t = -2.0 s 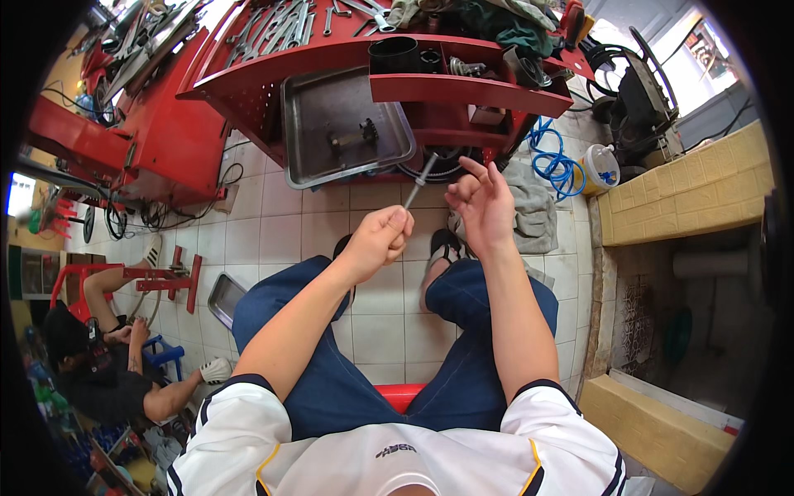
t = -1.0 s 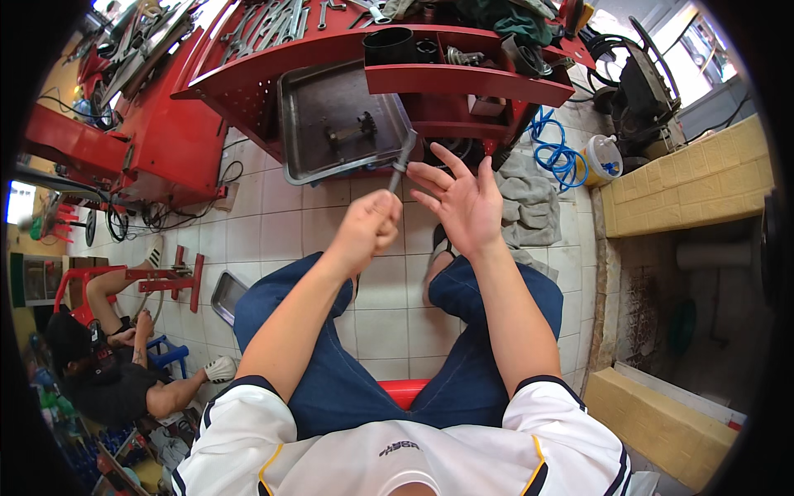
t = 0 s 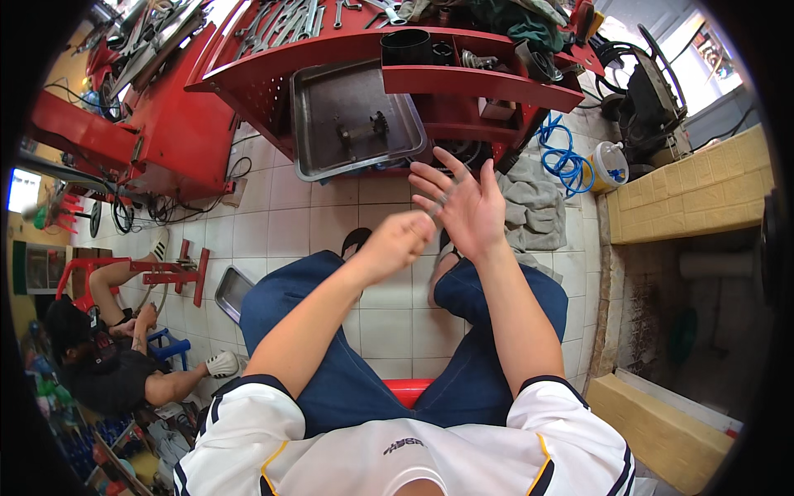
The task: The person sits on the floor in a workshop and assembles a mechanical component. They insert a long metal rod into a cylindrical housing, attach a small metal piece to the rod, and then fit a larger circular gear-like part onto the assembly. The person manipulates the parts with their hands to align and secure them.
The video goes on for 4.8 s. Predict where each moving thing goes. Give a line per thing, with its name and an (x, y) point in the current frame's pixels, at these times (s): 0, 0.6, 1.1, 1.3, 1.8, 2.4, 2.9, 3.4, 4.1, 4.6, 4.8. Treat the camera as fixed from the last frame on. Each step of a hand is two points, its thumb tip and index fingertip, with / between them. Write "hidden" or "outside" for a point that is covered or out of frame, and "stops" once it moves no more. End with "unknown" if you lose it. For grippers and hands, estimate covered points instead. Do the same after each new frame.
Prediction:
long threaded metal bolt with nut: (433, 212) (430, 211) (429, 199) (435, 205) (417, 190) (422, 191) (411, 187) (389, 175) (382, 173) (414, 192) (419, 197)
left hand: (430, 219)/(425, 240) (428, 218)/(424, 241) (422, 198)/(426, 224) (424, 208)/(427, 233) (410, 197)/(412, 220) (411, 199)/(413, 222) (401, 197)/(406, 219) (383, 177)/(390, 203) (376, 181)/(379, 206) (402, 196)/(398, 225) (407, 199)/(401, 229)
right hand: (493, 158)/(435, 151) (487, 159)/(432, 154) (446, 172)/(428, 162) (456, 168)/(446, 156) (492, 155)/(453, 148) (495, 153)/(441, 141) (507, 156)/(453, 140) (510, 158)/(445, 138) (493, 156)/(471, 145) (489, 164)/(456, 155) (495, 157)/(453, 147)

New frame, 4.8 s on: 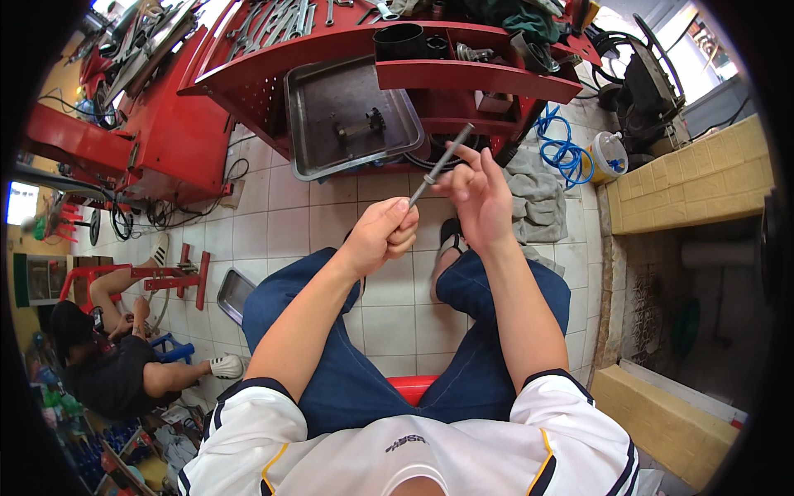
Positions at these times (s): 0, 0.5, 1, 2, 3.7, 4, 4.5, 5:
long threaded metal bolt with nut: (417, 195) (427, 205) (418, 198) (386, 175) (397, 190) (391, 185) (426, 193) (426, 187)
left hand: (404, 197)/(399, 227) (416, 205)/(409, 233) (404, 199)/(400, 230) (377, 182)/(377, 214) (383, 184)/(398, 173) (397, 185)/(404, 180) (417, 199)/(430, 215) (418, 201)/(431, 221)
right hand: (492, 151)/(449, 142) (500, 148)/(449, 145) (492, 153)/(438, 149) (506, 156)/(448, 140) (402, 204)/(409, 213) (406, 206)/(407, 197) (425, 183)/(412, 187) (453, 172)/(411, 181)

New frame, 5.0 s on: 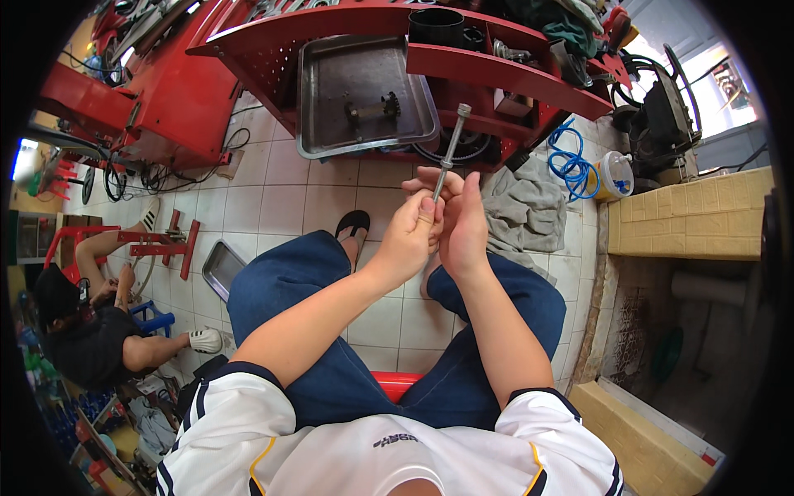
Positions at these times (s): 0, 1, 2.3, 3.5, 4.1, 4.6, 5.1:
long threaded metal bolt with nut: (440, 182) (445, 185) hidden (429, 176) (427, 177) (436, 186) (410, 144)
right hand: (471, 172)/(425, 174) (477, 176)/(435, 183) (470, 164)/(464, 163) (485, 162)/(506, 144) (484, 169)/(498, 148) (496, 159)/(501, 136) (451, 181)/(447, 172)

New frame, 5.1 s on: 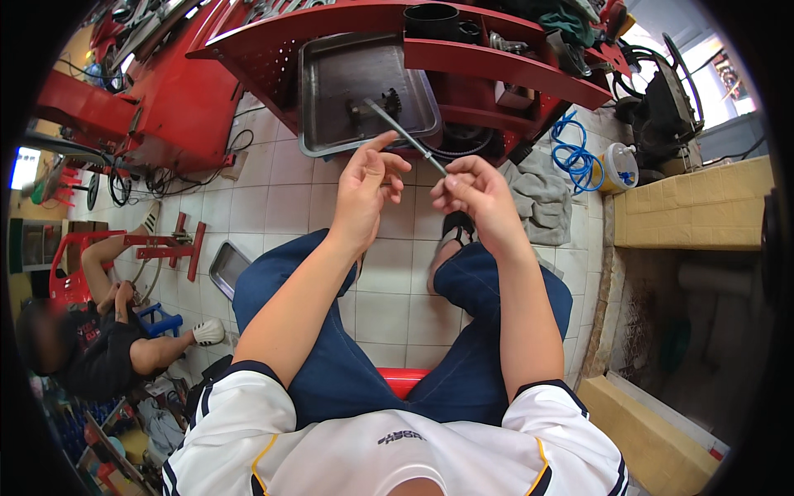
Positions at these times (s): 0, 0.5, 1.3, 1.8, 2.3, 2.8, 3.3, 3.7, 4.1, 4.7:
long threaded metal bolt with nut: (411, 139) (380, 157) (379, 154) (379, 155) (378, 155) (377, 155) (377, 155) (378, 154) (380, 159) (422, 194)
left hand: (369, 143)/(394, 142) (373, 137)/(384, 149) (373, 137)/(379, 151) unknown
right hand: (453, 174)/(449, 166) (404, 210)/(391, 181) (436, 182)/(399, 174) (434, 187)/(395, 175) (433, 191)/(397, 177) (430, 190)/(392, 176) (433, 193)/(394, 175) (430, 190)/(399, 182) (436, 174)/(409, 164) (456, 159)/(396, 172)

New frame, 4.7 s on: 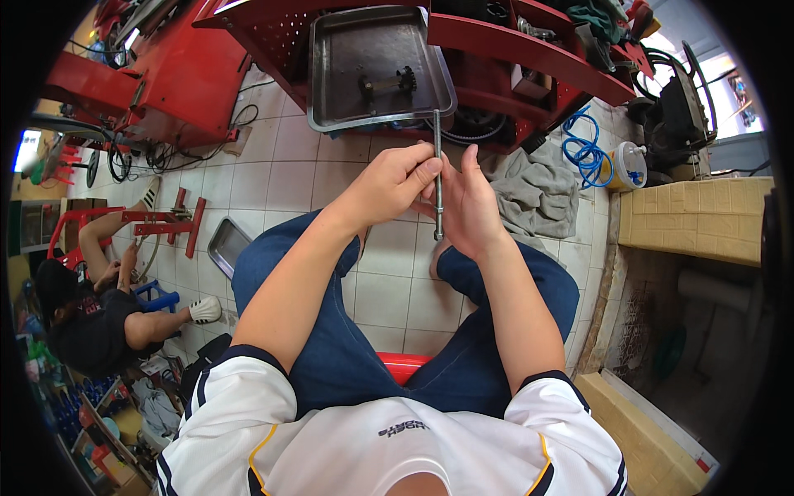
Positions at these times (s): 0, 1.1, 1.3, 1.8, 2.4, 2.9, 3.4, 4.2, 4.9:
long threaded metal bolt with nut: (438, 175) (465, 197) (455, 190) (405, 138) (435, 167) (409, 144) (418, 154) (421, 155) (413, 149)
left hand: (440, 157)/(441, 175) (466, 182)/(464, 197) (458, 177)/(449, 190) (406, 129)/(405, 137) (439, 155)/(435, 167) (413, 131)/(412, 145) (423, 136)/(419, 152) (426, 142)/(420, 157) (422, 135)/(416, 150)
right hand: (475, 142)/(411, 151) (459, 153)/(437, 180) (460, 151)/(428, 175) (499, 131)/(444, 139) (483, 134)/(417, 141) (483, 138)/(441, 151) (481, 136)/(440, 136) (475, 139)/(442, 141) (478, 139)/(445, 141)

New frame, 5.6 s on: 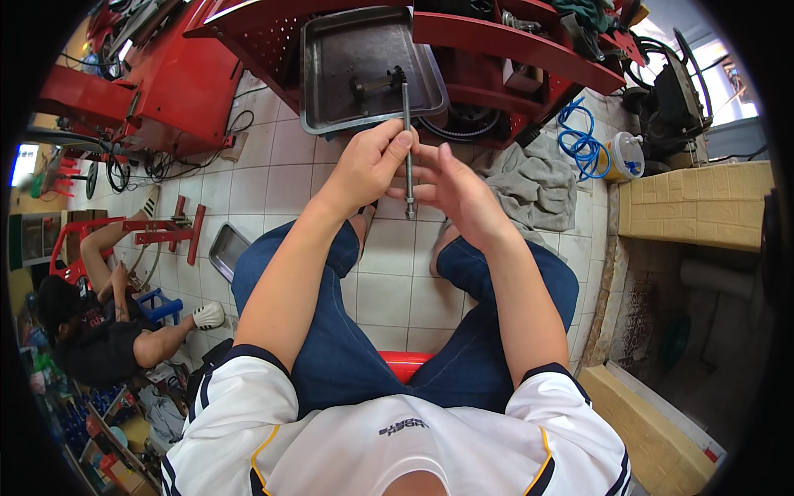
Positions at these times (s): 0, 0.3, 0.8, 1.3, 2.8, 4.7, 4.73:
long threaded metal bolt with nut: (408, 151) (405, 149) (408, 150) (408, 152) (394, 142) (398, 130) (397, 129)
left hand: (414, 133)/(411, 148) (409, 133)/(407, 148) (411, 134)/(409, 149) (411, 133)/(409, 149) (396, 125)/(396, 142) (380, 111)/(393, 121) (381, 112)/(394, 123)
right hand: (449, 141)/(412, 146) (459, 139)/(427, 144) (444, 146)/(414, 150) (434, 153)/(408, 150) (468, 139)/(442, 138) (454, 150)/(447, 174) (454, 151)/(447, 175)

